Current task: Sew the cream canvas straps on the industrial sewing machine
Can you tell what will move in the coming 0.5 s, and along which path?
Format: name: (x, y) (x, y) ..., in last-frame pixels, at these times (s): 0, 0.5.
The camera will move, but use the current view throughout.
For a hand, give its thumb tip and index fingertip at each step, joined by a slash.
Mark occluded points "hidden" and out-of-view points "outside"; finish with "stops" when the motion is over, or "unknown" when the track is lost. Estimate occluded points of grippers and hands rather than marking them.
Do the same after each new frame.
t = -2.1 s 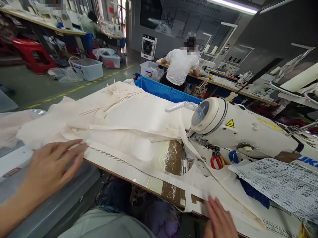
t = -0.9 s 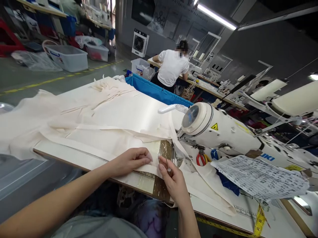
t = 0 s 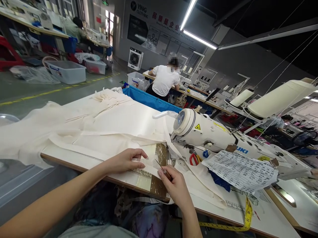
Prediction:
right hand: (159, 169)/(157, 172) (159, 169)/(160, 179)

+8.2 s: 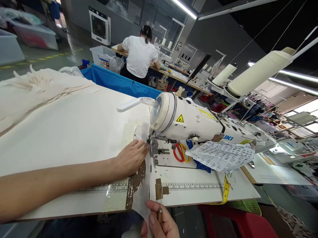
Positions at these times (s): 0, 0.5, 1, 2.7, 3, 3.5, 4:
wooden-handled awl: hidden hidden hidden hidden (159, 166) (152, 160) (152, 159)
small sheer white fabric piece: (145, 182) (144, 182) (145, 176) (145, 161) (146, 159) (143, 155) (142, 155)
left hand: (143, 157)/(146, 153) (144, 158)/(148, 149) (145, 164)/(149, 156) (144, 144)/(146, 147) (146, 144)/(145, 147) (148, 144)/(145, 147) (149, 143)/(144, 146)

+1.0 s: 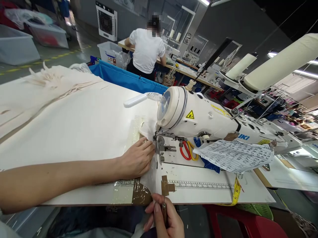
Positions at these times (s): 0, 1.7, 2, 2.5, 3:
wooden-handled awl: hidden hidden (165, 163) (159, 157) (158, 155)
small sheer white fabric piece: (151, 172) (152, 157) (152, 155) (149, 152) (148, 151)
left hand: (151, 161)/(155, 153) (151, 140)/(152, 143) (152, 141)/(151, 143) (155, 140)/(152, 143) (155, 140)/(150, 142)

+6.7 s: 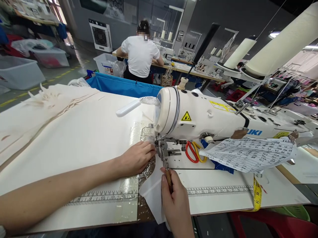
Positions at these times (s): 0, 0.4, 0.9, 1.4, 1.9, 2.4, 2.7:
wooden-handled awl: (168, 175) (164, 177) (155, 191) (165, 167) (165, 166) (164, 165) (163, 163)
small sheer white fabric piece: (155, 185) (151, 182) (145, 185) (151, 169) (151, 166) stops
left hand: (150, 158)/(157, 155) (153, 156)/(155, 152) (154, 149)/(155, 150) (154, 146)/(153, 149) stops
right hand: (163, 175)/(159, 170) (159, 179)/(157, 171) (153, 194)/(147, 181) (168, 172)/(164, 163) (169, 169)/(163, 162) stops

